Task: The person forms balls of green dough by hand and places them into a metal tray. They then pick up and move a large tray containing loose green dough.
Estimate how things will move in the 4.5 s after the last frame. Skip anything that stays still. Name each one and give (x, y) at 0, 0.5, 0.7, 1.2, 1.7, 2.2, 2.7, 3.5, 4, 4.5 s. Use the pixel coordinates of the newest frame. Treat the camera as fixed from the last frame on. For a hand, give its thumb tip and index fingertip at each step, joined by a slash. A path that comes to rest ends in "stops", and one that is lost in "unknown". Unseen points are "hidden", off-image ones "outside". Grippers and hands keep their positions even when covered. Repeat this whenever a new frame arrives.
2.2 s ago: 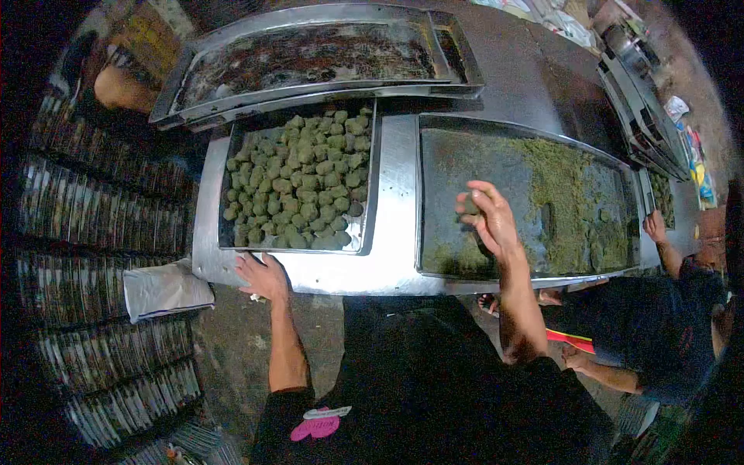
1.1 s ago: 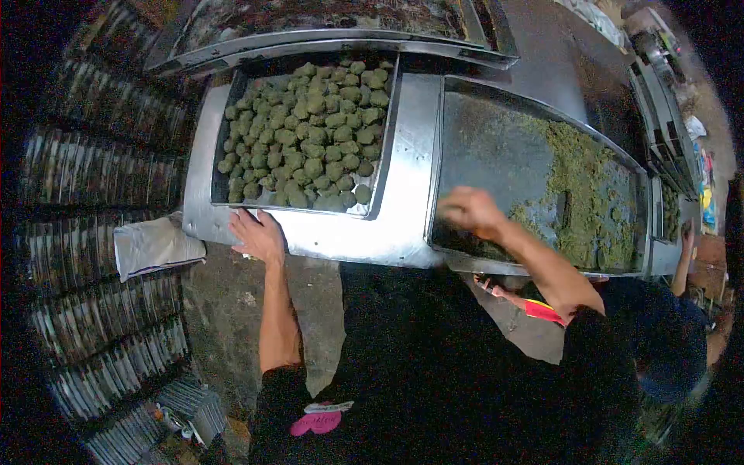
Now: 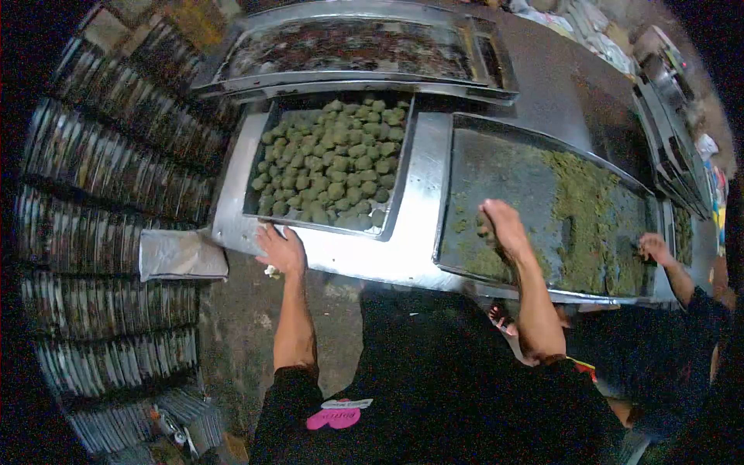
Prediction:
green dough ball: (485, 221) (501, 214) (495, 209) (479, 204) (504, 220) (506, 223) hidden hidden hidden hidden
green dough ball: hidden hidden hidden hidden hidden hidden hidden hidden (447, 249) (451, 233)
right hand: (486, 203)/(484, 213) (495, 197)/(497, 210) (503, 190)/(495, 194) (492, 182)/(486, 199) (505, 195)/(502, 213) (506, 200)/(498, 214) (411, 168)/(404, 177) (456, 218)/(451, 207) (437, 255)/(443, 244) (441, 238)/(445, 229)

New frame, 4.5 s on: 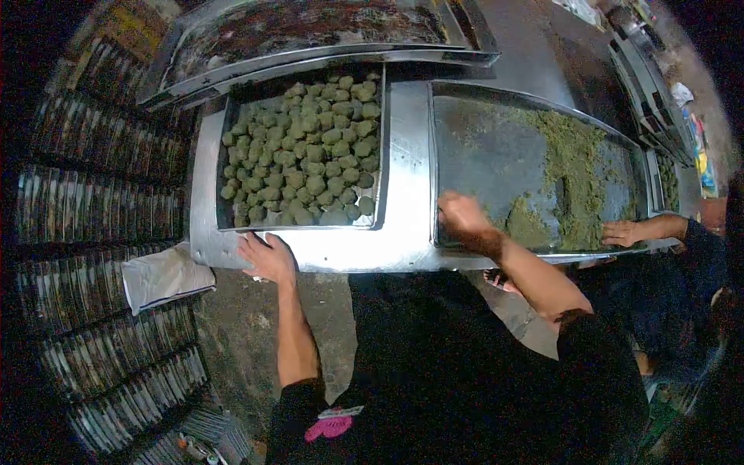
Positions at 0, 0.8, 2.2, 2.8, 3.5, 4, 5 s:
green dough ball: (446, 210) (479, 204) (497, 185) (510, 195) (497, 192) hidden hidden
right hand: (437, 217)/(440, 207) (469, 204)/(477, 202) (510, 160)/(498, 170) (520, 166)/(508, 180) (502, 159)/(500, 183) (402, 173)/(405, 182) (453, 197)/(447, 189)

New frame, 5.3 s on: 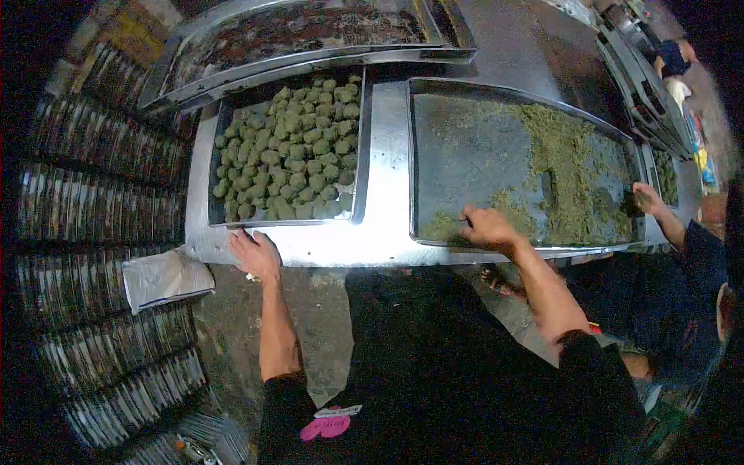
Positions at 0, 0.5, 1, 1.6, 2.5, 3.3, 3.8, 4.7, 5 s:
green dough ball: (464, 222) (428, 217) (448, 183) (461, 199) (503, 178) (507, 179) (512, 186) (492, 157) (486, 176)
right hand: (464, 228)/(463, 220) (419, 223)/(420, 218) (448, 174)/(442, 177) (459, 203)/(455, 197) (505, 180)/(503, 171) (513, 155)/(507, 171) (508, 164)/(507, 179) (501, 136)/(489, 144) (489, 141)/(489, 165)

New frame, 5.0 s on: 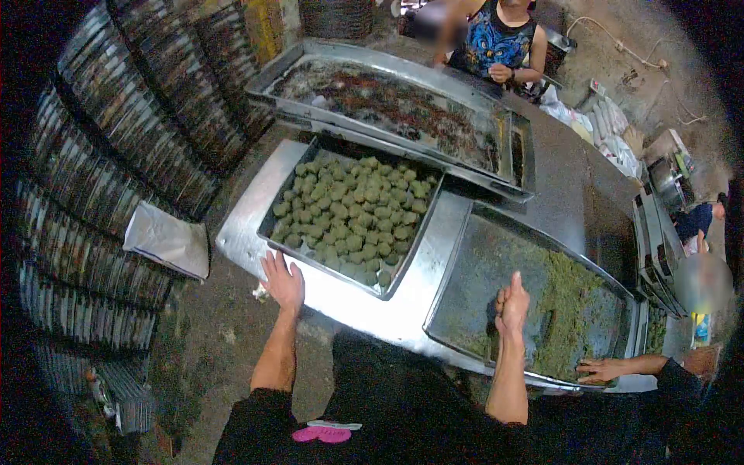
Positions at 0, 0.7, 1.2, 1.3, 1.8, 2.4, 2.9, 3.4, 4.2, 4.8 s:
green dough ball: hidden hidden (502, 322) (490, 296) (498, 283) (509, 305) (495, 309) (494, 306) (505, 311) (539, 326)
right hand: (517, 275)/(511, 293) (470, 235)/(470, 226) (502, 313)/(501, 317) (489, 292)/(490, 289) (498, 281)/(500, 279) (514, 288)/(513, 293) (498, 294)/(497, 299) (504, 289)/(494, 299) (509, 293)/(504, 307) (556, 309)/(546, 318)

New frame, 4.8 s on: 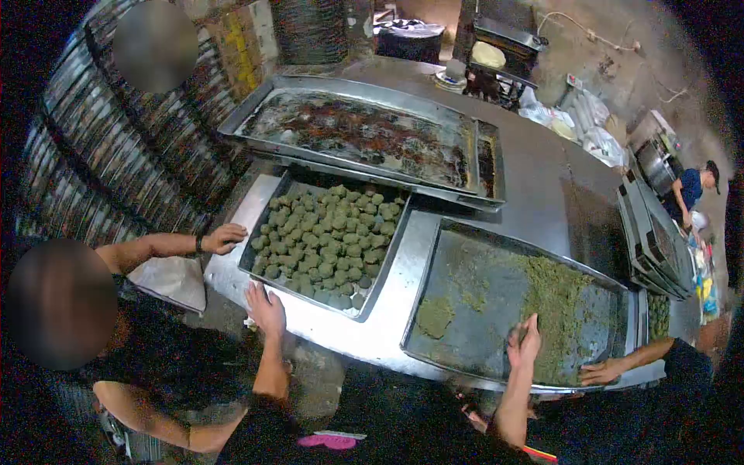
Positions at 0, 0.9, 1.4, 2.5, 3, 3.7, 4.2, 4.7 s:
green dough ball: hidden hidden (450, 312) (492, 318) (482, 316) (496, 331) (495, 319) (492, 317)
left hand: (271, 294)/(259, 283) (268, 310)/(255, 292) (270, 310)/(257, 292) (270, 295)/(250, 289) (271, 291)/(251, 287) stops
right hand: (537, 316)/(527, 326) (387, 238)/(387, 233) (447, 319)/(446, 301) (496, 298)/(491, 308) (489, 287)/(483, 301) (509, 300)/(502, 321) (512, 296)/(503, 306) (508, 296)/(498, 303)

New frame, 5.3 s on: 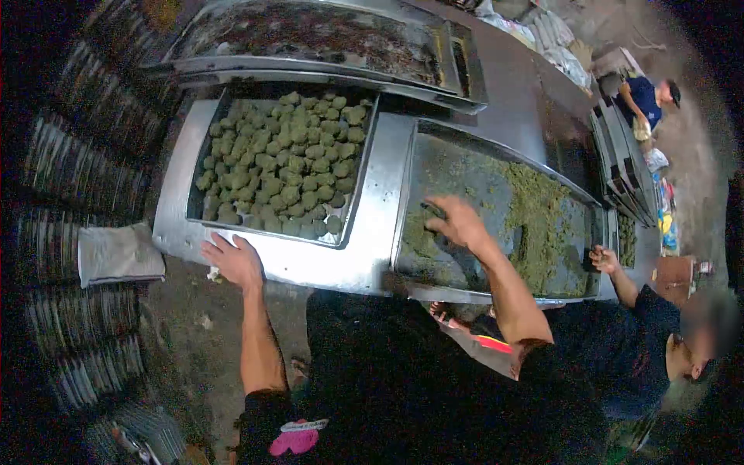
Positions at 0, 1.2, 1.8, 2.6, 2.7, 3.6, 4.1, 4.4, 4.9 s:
green dough ball: (436, 212) (467, 221) (463, 219) (499, 231) (506, 229) hidden hidden hidden hidden
green dough ball: hidden hidden hidden hidden hidden hidden (442, 213) (439, 207) (483, 206)
right hand: (431, 222)/(429, 199) (466, 204)/(463, 209) (459, 204)/(458, 213) (512, 213)/(502, 223) (518, 215)/(509, 221) (366, 194)/(369, 204) (438, 221)/(439, 204) (447, 211)/(439, 200) (487, 187)/(481, 185)

